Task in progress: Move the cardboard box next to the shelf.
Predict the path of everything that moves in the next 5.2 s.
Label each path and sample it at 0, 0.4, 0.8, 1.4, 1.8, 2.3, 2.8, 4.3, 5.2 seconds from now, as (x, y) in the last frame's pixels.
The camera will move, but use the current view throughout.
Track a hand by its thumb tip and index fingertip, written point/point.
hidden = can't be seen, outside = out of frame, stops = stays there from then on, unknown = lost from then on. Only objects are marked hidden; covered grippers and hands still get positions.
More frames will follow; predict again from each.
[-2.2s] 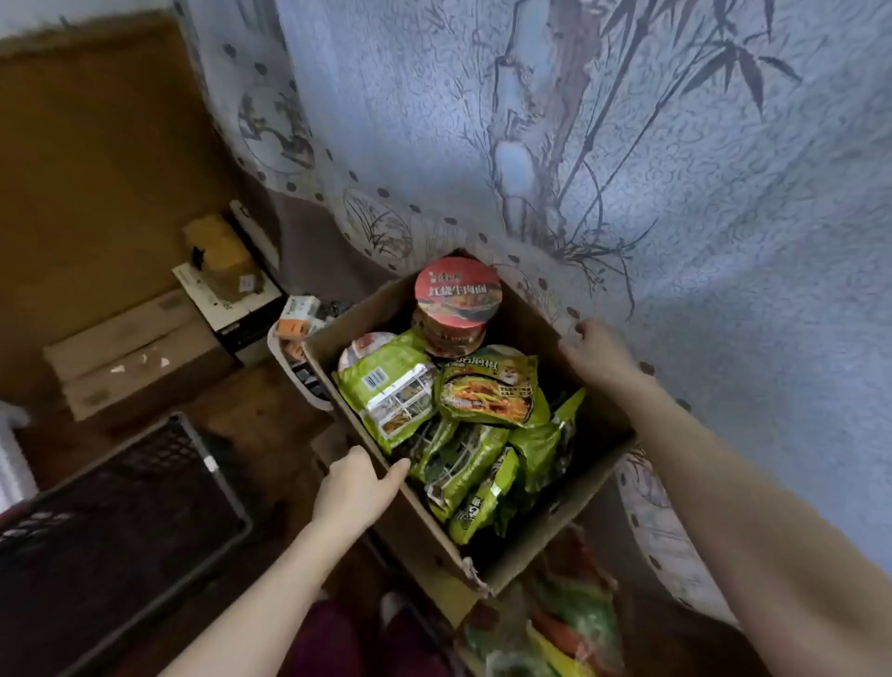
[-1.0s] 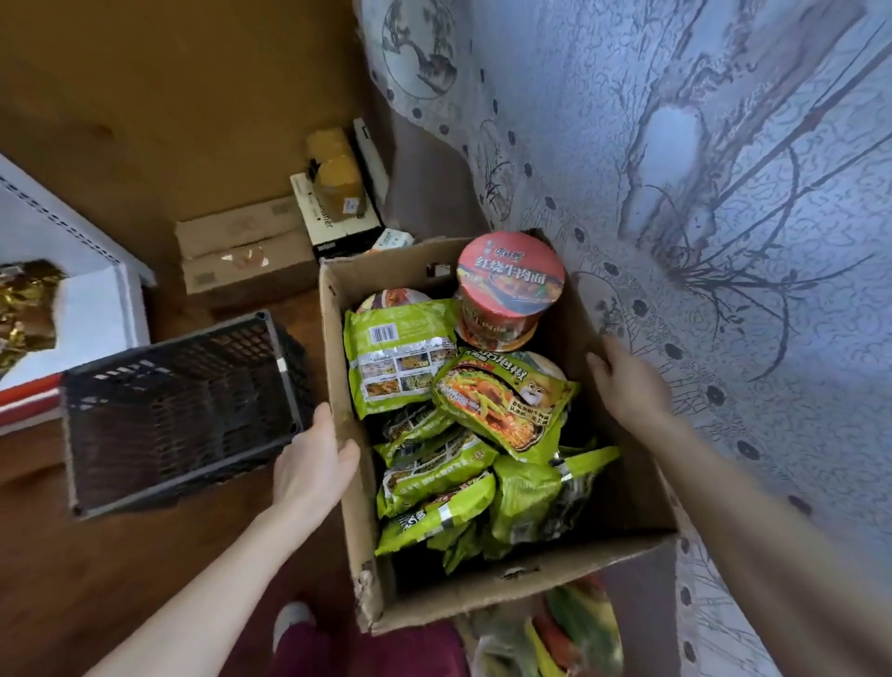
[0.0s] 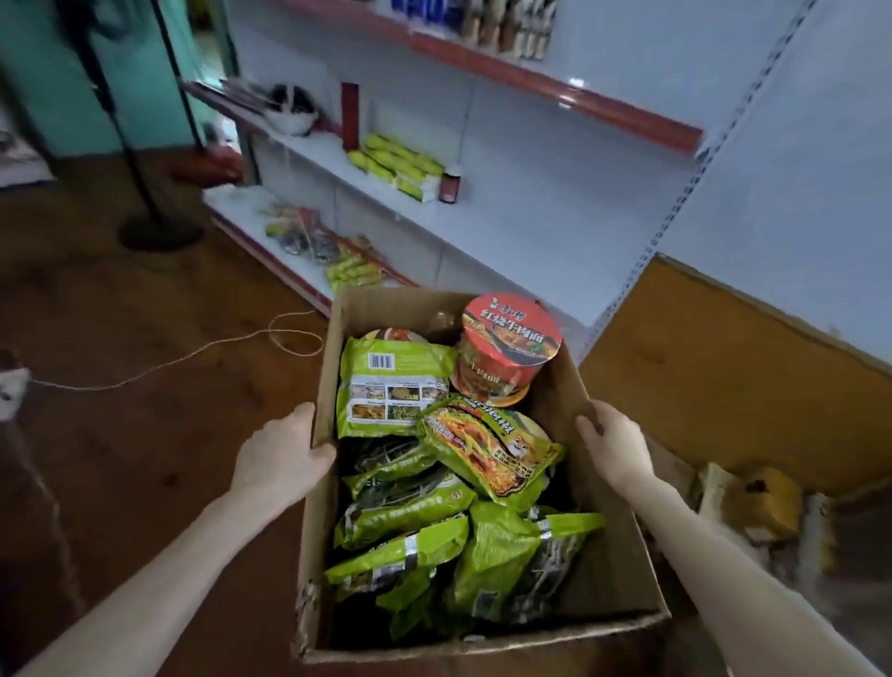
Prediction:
open cardboard box: (467, 468) (242, 342) (100, 236) outside outside outside outside outside outside
green instant noodle bag: (488, 447) (281, 332) (139, 233) outside outside outside outside outside outside
green instant noodle bag: (404, 508) (204, 400) (70, 278) outside outside outside outside outside outside
green instant noodle bag: (519, 561) (344, 402) (213, 288) (60, 179) outside outside outside outside outside
green instant noodle bag: (399, 557) (211, 438) (81, 298) outside outside outside outside outside outside
left hand: (326, 435)/(310, 407) (80, 358)/(69, 355) outside outside outside outside outside outside outside
right hand: (581, 417)/(580, 415) (356, 286)/(360, 287) (197, 186)/(201, 187) (34, 92)/(38, 98) outside outside outside outside outside

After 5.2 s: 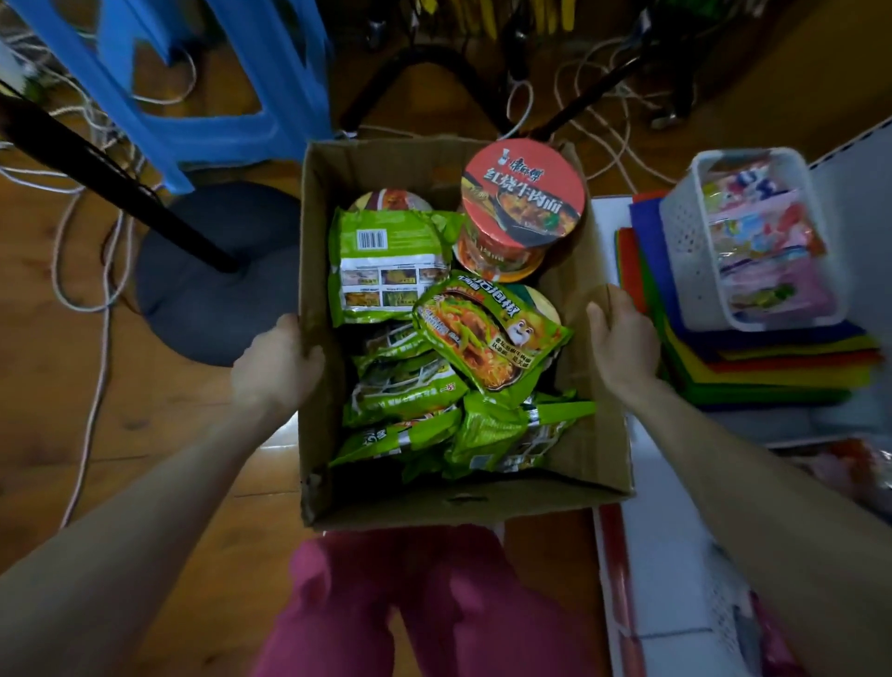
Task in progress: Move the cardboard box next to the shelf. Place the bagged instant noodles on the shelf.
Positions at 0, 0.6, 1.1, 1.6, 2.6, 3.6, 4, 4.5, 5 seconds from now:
open cardboard box: (457, 335) (475, 299) (478, 289) (477, 284) (469, 304) (469, 304) (469, 304) hidden hidden
green instant noodle bag: (489, 331) (503, 304) (508, 301) (507, 302) (542, 276) hidden hidden hidden hidden
green instant noodle bag: (404, 389) (438, 349) (441, 343) (440, 342) (440, 293) hidden hidden hidden hidden
green instant noodle bag: (516, 433) (525, 383) (529, 377) (521, 379) (521, 379) (521, 379) hidden hidden hidden
green instant noodle bag: (399, 438) (434, 386) (438, 377) (443, 379) (443, 379) hidden hidden hidden hidden
left hand: (312, 343)/(291, 338) (366, 317)/(349, 316) (370, 310)/(352, 307) (385, 324)/(362, 281) (417, 323)/(411, 329) unknown
right hand: (595, 301)/(604, 291) (591, 279)/(603, 265) (593, 277)/(605, 266) (604, 292)/(608, 277) (604, 283)/(593, 283) unknown

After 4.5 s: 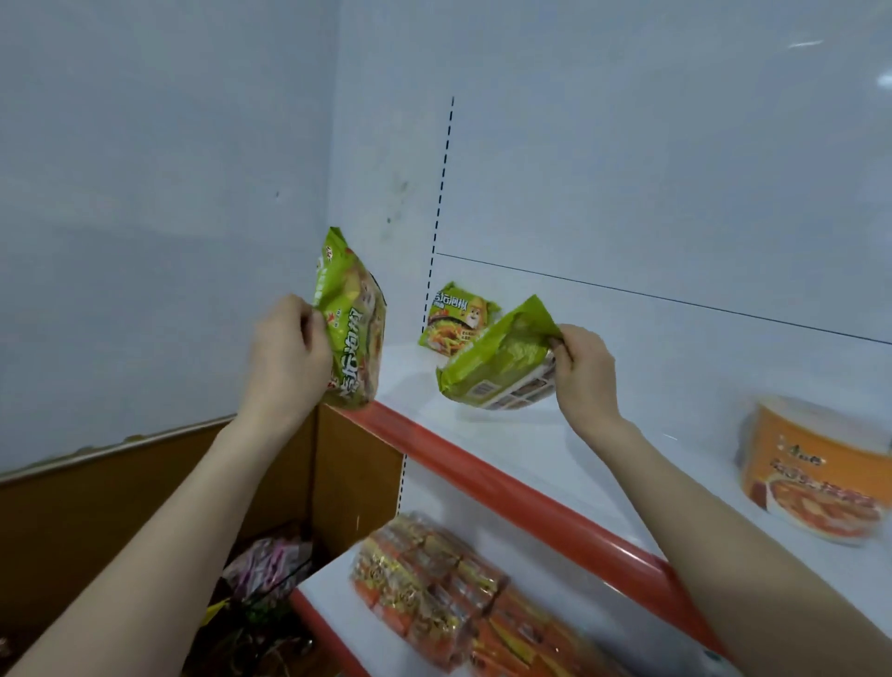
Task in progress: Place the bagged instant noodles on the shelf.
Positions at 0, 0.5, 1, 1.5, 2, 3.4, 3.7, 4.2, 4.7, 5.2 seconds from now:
green instant noodle bag: (502, 360) (534, 417) (537, 427) (550, 341) (540, 355) (534, 350) stops
green instant noodle bag: (350, 321) (419, 329) (422, 339) (436, 335) (443, 336) (459, 320) (484, 329) (539, 338) (634, 351) (622, 371)
left hand: (310, 305)/(312, 318) (393, 332)/(396, 339) (402, 348)/(404, 355) (409, 346)/(411, 354) (413, 347)/(415, 356) (426, 331)/(427, 340) (459, 312)/(459, 321) (503, 297)/(509, 299) (510, 417)/(494, 419) (511, 415)/(494, 421)
right hand: (561, 339)/(542, 335) (598, 420)/(574, 398) (555, 416)/(575, 426) (563, 341)/(576, 330) (555, 348)/(574, 336) (567, 315)/(577, 311) (522, 316)/(523, 279) (577, 336)/(587, 314) (669, 340)/(692, 346) (657, 369)/(677, 372)

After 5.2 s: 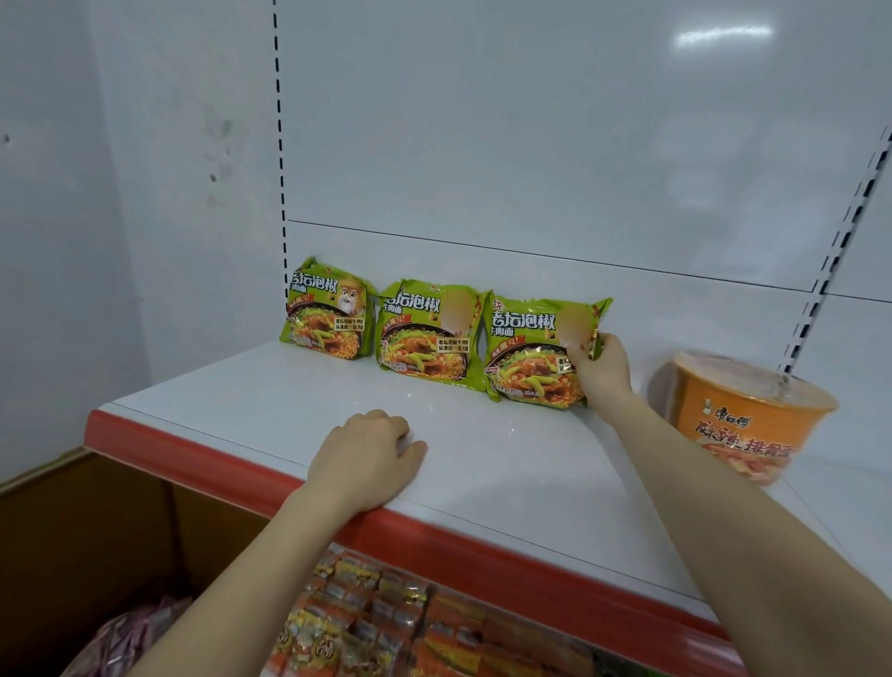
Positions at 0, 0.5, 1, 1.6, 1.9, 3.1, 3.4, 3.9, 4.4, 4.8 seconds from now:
green instant noodle bag: (541, 350) (542, 352) (540, 353) (555, 382) stops
left hand: (423, 430)/(402, 438) (424, 427)/(406, 430) (421, 428)/(405, 438) (344, 564)/(308, 596) outside outside outside outside outside outside
right hand: (570, 339)/(587, 338) (563, 356)/(586, 361) (565, 393)/(575, 412) (385, 373)/(388, 375) outside outside outside outside outside outside

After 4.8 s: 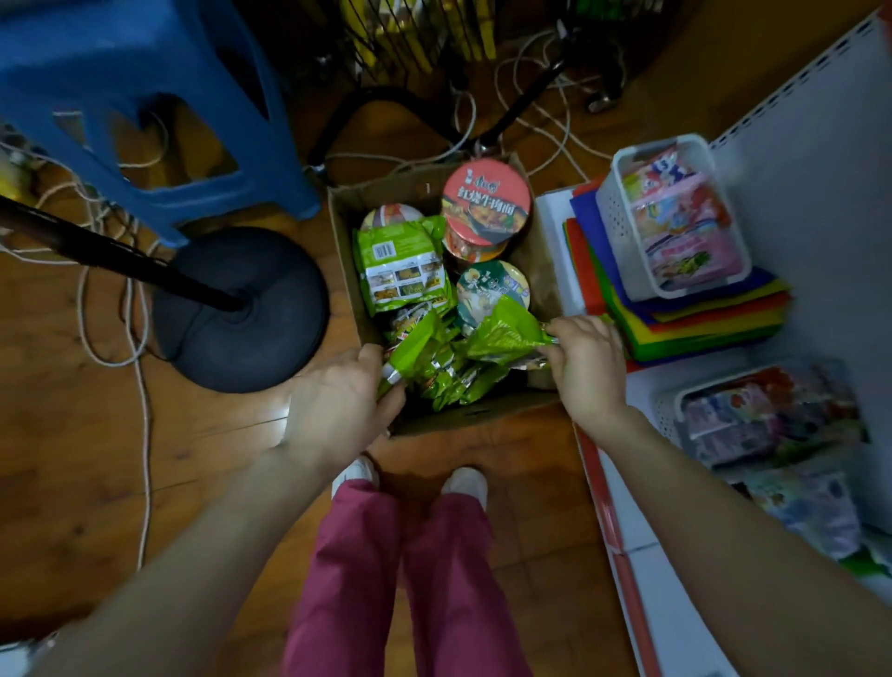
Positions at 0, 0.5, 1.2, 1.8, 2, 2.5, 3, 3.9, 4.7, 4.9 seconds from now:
green instant noodle bag: (509, 336) (738, 121) hidden hidden hidden hidden hidden hidden hidden hidden
green instant noodle bag: (414, 353) (248, 219) hidden hidden hidden hidden hidden hidden hidden hidden
left hand: (391, 410)/(368, 386) (242, 299)/(117, 260) unknown
right hand: (545, 353)/(548, 336) (825, 175)/(824, 145) unknown

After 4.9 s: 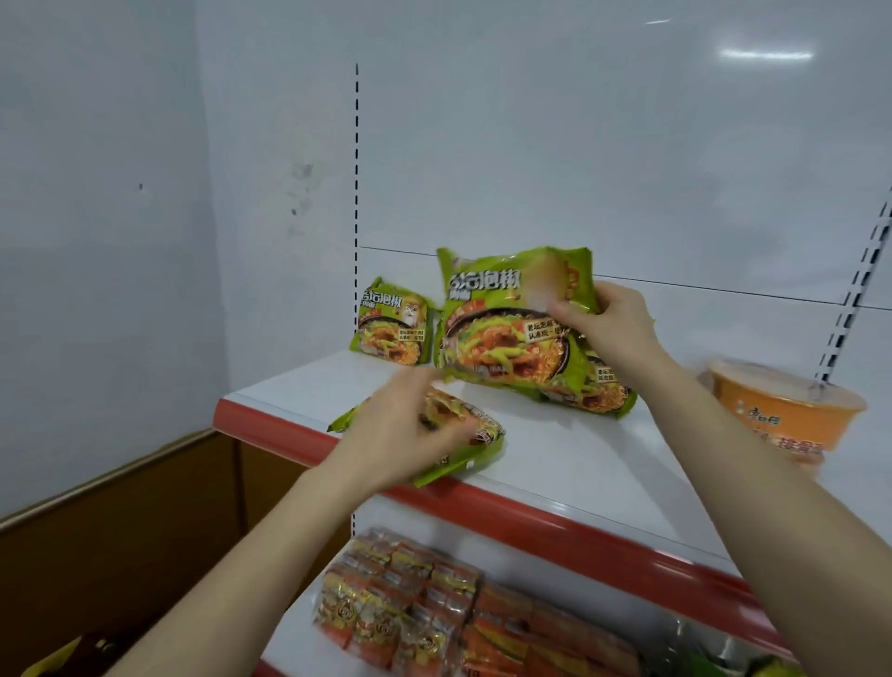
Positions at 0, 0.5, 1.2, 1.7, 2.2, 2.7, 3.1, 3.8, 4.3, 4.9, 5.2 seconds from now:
green instant noodle bag: (510, 318) (410, 308) (388, 337) (390, 332) (383, 329) stops
green instant noodle bag: (432, 436) (384, 410) (372, 407) (367, 407) (378, 372) (477, 316) (467, 345) (470, 347) (467, 345) (476, 347) (476, 347)
left hand: (485, 424)/(446, 361) (336, 432)/(368, 413) (320, 420)/(325, 394) (298, 407)/(298, 404) (329, 340)/(330, 331) (399, 384)/(378, 358) (404, 415)/(404, 423) (403, 411)/(405, 419) (399, 414)/(404, 417) (404, 458)/(375, 489) outside
right hand: (542, 302)/(551, 301) (432, 299)/(445, 307) (402, 343)/(416, 334) (404, 341)/(414, 341) (403, 344)/(407, 359) (508, 309)/(508, 312) (479, 339)/(491, 337) (489, 342)/(514, 345) (499, 362)/(514, 368) (467, 370)/(469, 382) (268, 545)/(262, 536)

